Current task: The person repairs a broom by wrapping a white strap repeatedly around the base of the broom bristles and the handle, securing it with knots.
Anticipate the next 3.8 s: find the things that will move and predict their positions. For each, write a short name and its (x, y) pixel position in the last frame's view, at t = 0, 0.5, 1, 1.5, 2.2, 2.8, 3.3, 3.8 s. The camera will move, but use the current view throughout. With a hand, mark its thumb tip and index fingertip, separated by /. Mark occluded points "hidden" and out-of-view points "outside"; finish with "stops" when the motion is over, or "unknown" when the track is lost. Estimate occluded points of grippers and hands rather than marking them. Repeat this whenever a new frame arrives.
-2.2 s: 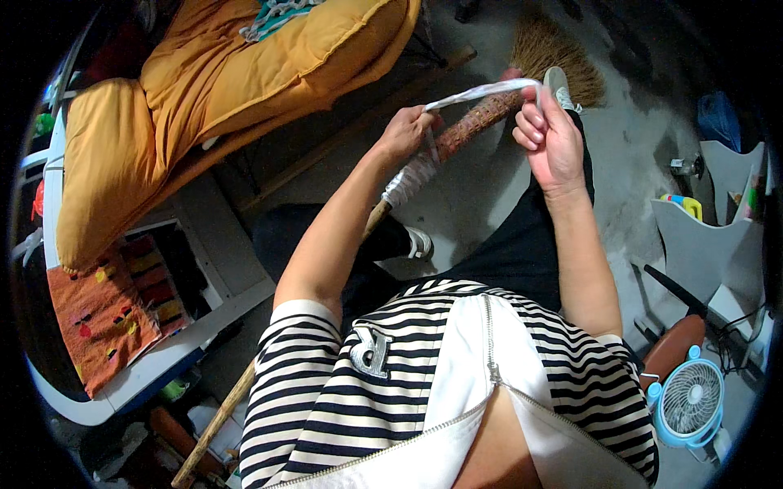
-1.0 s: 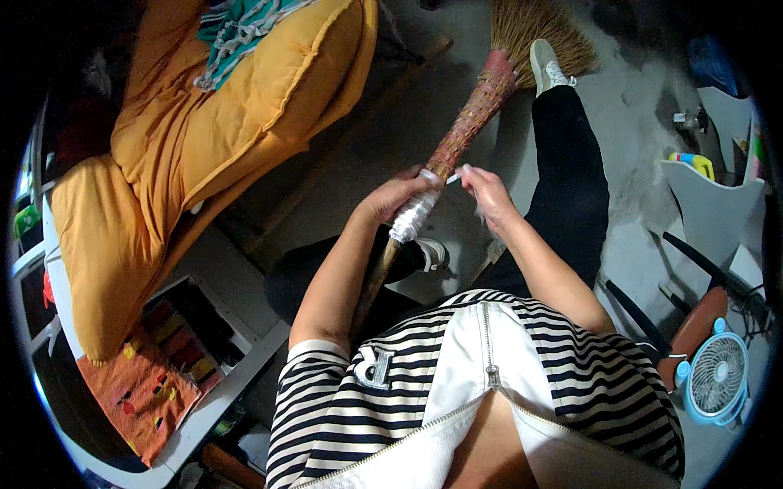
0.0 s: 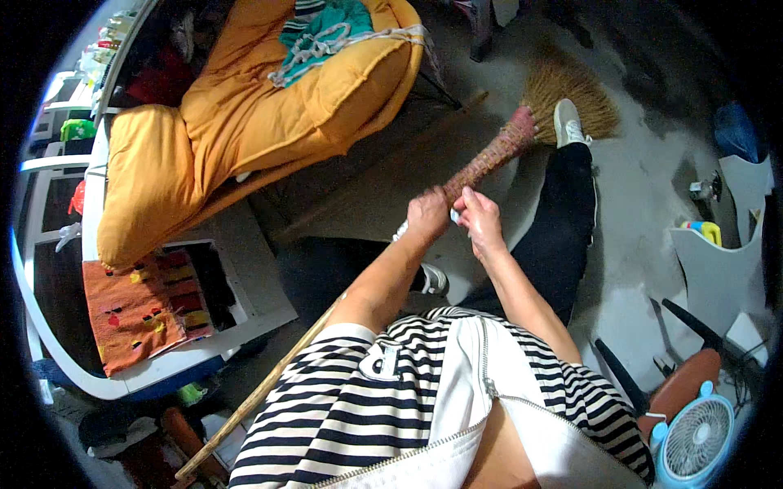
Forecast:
straw broom with bamboo handle: (460, 185) (472, 175) (470, 174) (448, 182) (442, 178) (439, 184) (450, 189) (446, 196)
white strap: (454, 216) (488, 187) (448, 175) (421, 189) (417, 183) (415, 183) (421, 180) (423, 175)
long white printed strap: (328, 45) (328, 45) (328, 45) (328, 45) (360, 45) (351, 48) (374, 66) (441, 154)
left hand: (443, 205)/(438, 197) (479, 200)/(481, 200) (445, 181)/(454, 180) (417, 189)/(425, 190) (413, 188)/(424, 185) (413, 188)/(420, 190) (420, 184)/(427, 178) (423, 184)/(428, 184)
right hand: (469, 189)/(461, 206) (508, 179)/(504, 193) (517, 168)/(510, 183) (459, 94)/(459, 89) (479, 44)/(475, 49) (453, 67)/(451, 70) (682, 138)/(670, 138) (604, 323)/(596, 330)

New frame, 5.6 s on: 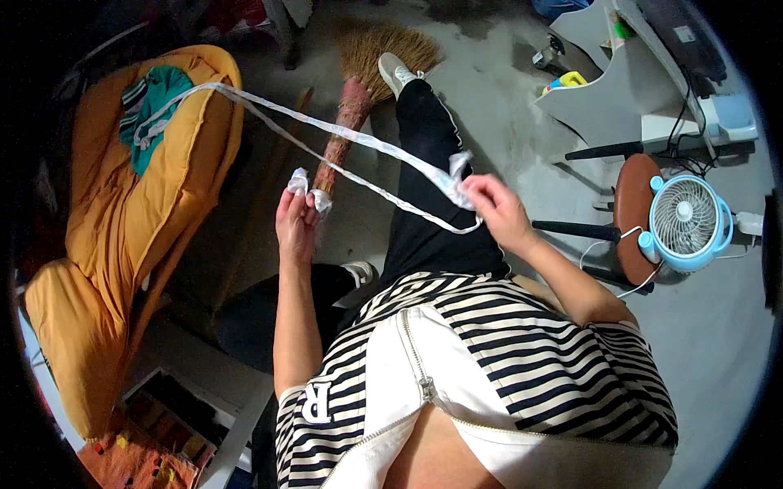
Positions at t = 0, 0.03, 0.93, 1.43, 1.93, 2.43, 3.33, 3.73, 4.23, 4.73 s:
straw broom with bamboo handle: (325, 177) (324, 177) (325, 180) (326, 178) (327, 177) (326, 177) (323, 140) (327, 135) (327, 136) (326, 144)
long white printed strap: (355, 136) (353, 138) (371, 160) (367, 161) (366, 156) (360, 153) (254, 123) (258, 121) (261, 122) (284, 138)
left hand: (301, 192)/(305, 188) (301, 190)/(305, 186) (302, 188)/(306, 189) (301, 190)/(305, 187) (303, 190)/(307, 190) (305, 188)/(310, 189) (309, 184)/(314, 175) (312, 183)/(319, 175) (315, 184)/(326, 180) (305, 184)/(316, 179)
right hand: (476, 191)/(474, 191) (475, 200)/(475, 199) (510, 169)/(502, 168) (517, 155)/(508, 156) (501, 207)/(500, 212) (470, 183)/(472, 178) (312, 176)/(313, 166) (314, 174)/(317, 168) (316, 173)/(319, 169) (391, 158)/(390, 172)

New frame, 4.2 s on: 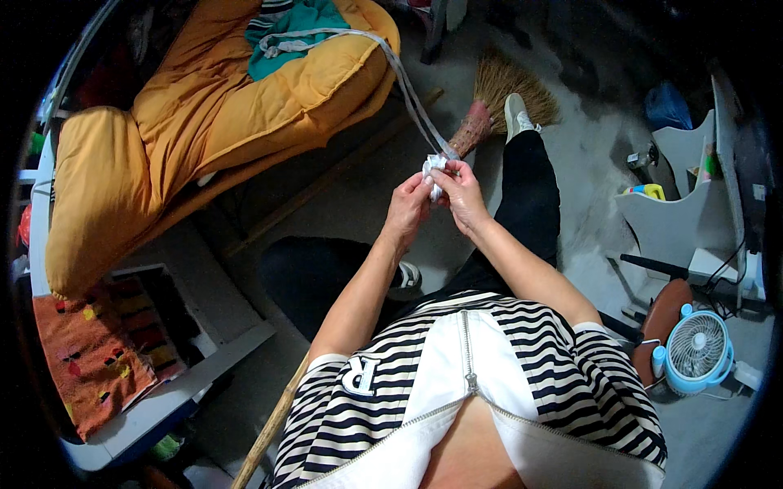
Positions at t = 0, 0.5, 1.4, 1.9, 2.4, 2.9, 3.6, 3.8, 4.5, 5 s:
straw broom with bamboo handle: (460, 143) (457, 150) (454, 163) (462, 149) (438, 167) (441, 161) (461, 148) (454, 150) (446, 166) (445, 169)
white strap: (429, 166) (427, 169) (426, 176) (403, 209) (405, 205) (450, 178) (445, 170) (445, 171) (429, 156) (426, 156)
long white printed strap: (410, 98) (430, 124) (551, 175) (432, 134) (507, 206) (466, 218) (525, 240) (509, 233) (489, 248) (496, 256)
left hand: (431, 178)/(439, 180) (422, 173)/(432, 174) (433, 180)/(436, 174) (451, 178)/(464, 182) (463, 197)/(461, 210) (453, 189)/(455, 193) (445, 183)/(449, 181) (441, 184)/(445, 181) (428, 167)/(436, 177) (428, 166)/(436, 174)
right hand: (438, 169)/(439, 167) (513, 192)/(505, 202) (718, 250)/(708, 246) (517, 203)/(504, 215) (680, 175)/(675, 171) (546, 213)/(547, 193) (624, 312)/(627, 316) (594, 259)/(594, 244) (544, 305)/(549, 305) (438, 206)/(437, 200)

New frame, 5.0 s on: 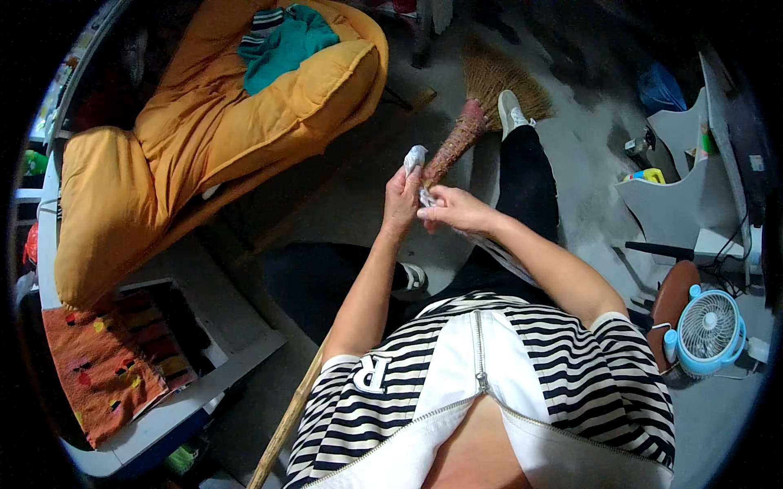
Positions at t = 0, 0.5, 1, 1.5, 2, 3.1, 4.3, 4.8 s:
straw broom with bamboo handle: (434, 169) (445, 144) (430, 166) (441, 143) (444, 141) (440, 151) (446, 143) (443, 150)
white strap: (415, 158) (397, 163) (395, 162) (406, 159) (420, 175) (430, 174) (417, 172) (416, 179)
long white printed strap: (492, 249) (423, 145) (411, 179) (445, 218) (457, 225) (483, 231) (448, 209) (487, 238)
left hand: (417, 167)/(426, 174) (397, 165)/(415, 169) (398, 166)/(412, 168) (412, 169)/(424, 168) (424, 178)/(411, 152) (430, 181)/(430, 178) (417, 174)/(421, 172) (416, 191)/(418, 189)
right hand: (429, 205)/(429, 199) (429, 167)/(428, 170) (419, 196)/(423, 188) (424, 163)/(424, 166) (420, 164)/(429, 165) (447, 176)/(430, 169) (442, 152)/(432, 162) (431, 194)/(428, 190)

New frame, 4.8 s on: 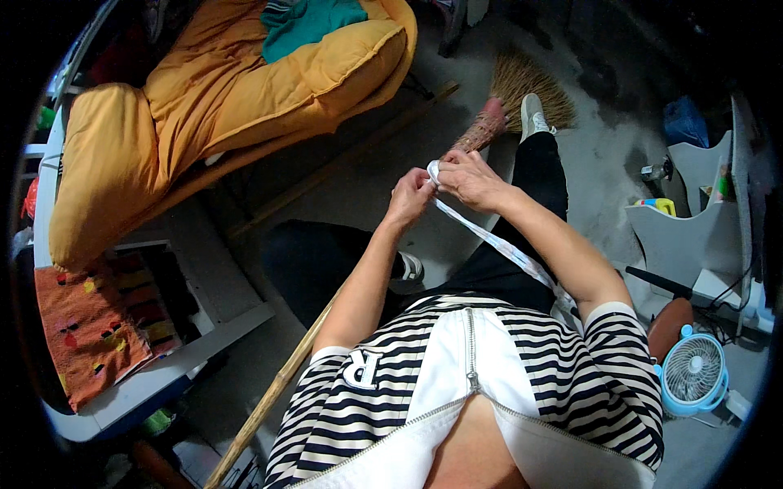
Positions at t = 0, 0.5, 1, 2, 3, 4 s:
straw broom with bamboo handle: (465, 144) (460, 152) (447, 160) (449, 158) (438, 167) (450, 159)
white strap: (433, 170) (410, 208) (395, 191) (412, 213) (430, 173) (412, 208)
long white printed strap: (495, 242) (497, 241) (498, 242) (494, 241) (471, 224) (453, 216)
right hand: (446, 188)/(443, 183) (444, 192)/(441, 189) (446, 194)/(444, 189) (439, 191)/(433, 182) (459, 144)/(455, 153) (437, 180)/(432, 175)

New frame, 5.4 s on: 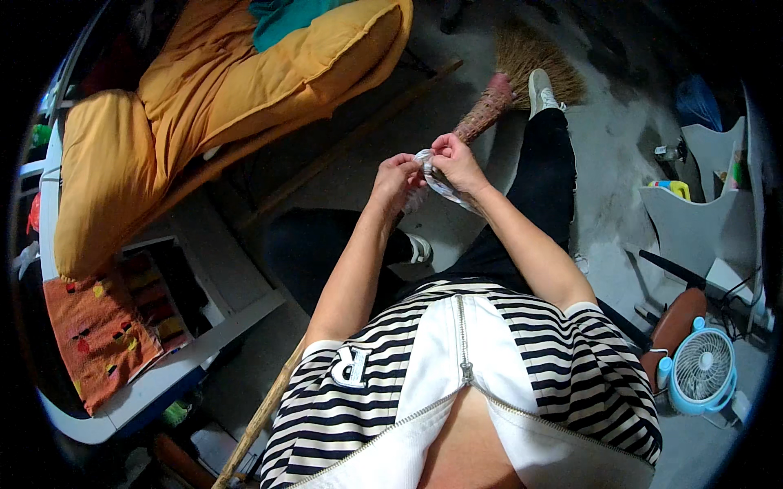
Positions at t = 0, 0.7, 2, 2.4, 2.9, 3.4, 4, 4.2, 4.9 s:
straw broom with bamboo handle: (462, 132) (460, 131) (446, 150) stops
white strap: (415, 196) (432, 157) (401, 195) (437, 145) (436, 146) (411, 184) (421, 181) (428, 168) (420, 185)
long white printed strap: (448, 193) (454, 191) (489, 212) (450, 187) (444, 201) (493, 238) (454, 240) (454, 243) (431, 234)
left hand: (420, 161)/(422, 161) (426, 160)/(431, 159) (450, 164)/(456, 166) (445, 159)/(451, 161) (444, 157)/(449, 160) (453, 167)/(458, 175) (414, 188)/(413, 203) (406, 191)/(398, 207) (424, 246)/(434, 257)
right hand: (431, 158)/(432, 147) (441, 156)/(441, 141) (460, 136)/(457, 134) (450, 202)/(449, 215) (445, 238)/(455, 242) (476, 167)/(466, 159) (421, 189)/(413, 177) (416, 191)/(414, 191) (433, 212)/(417, 225)

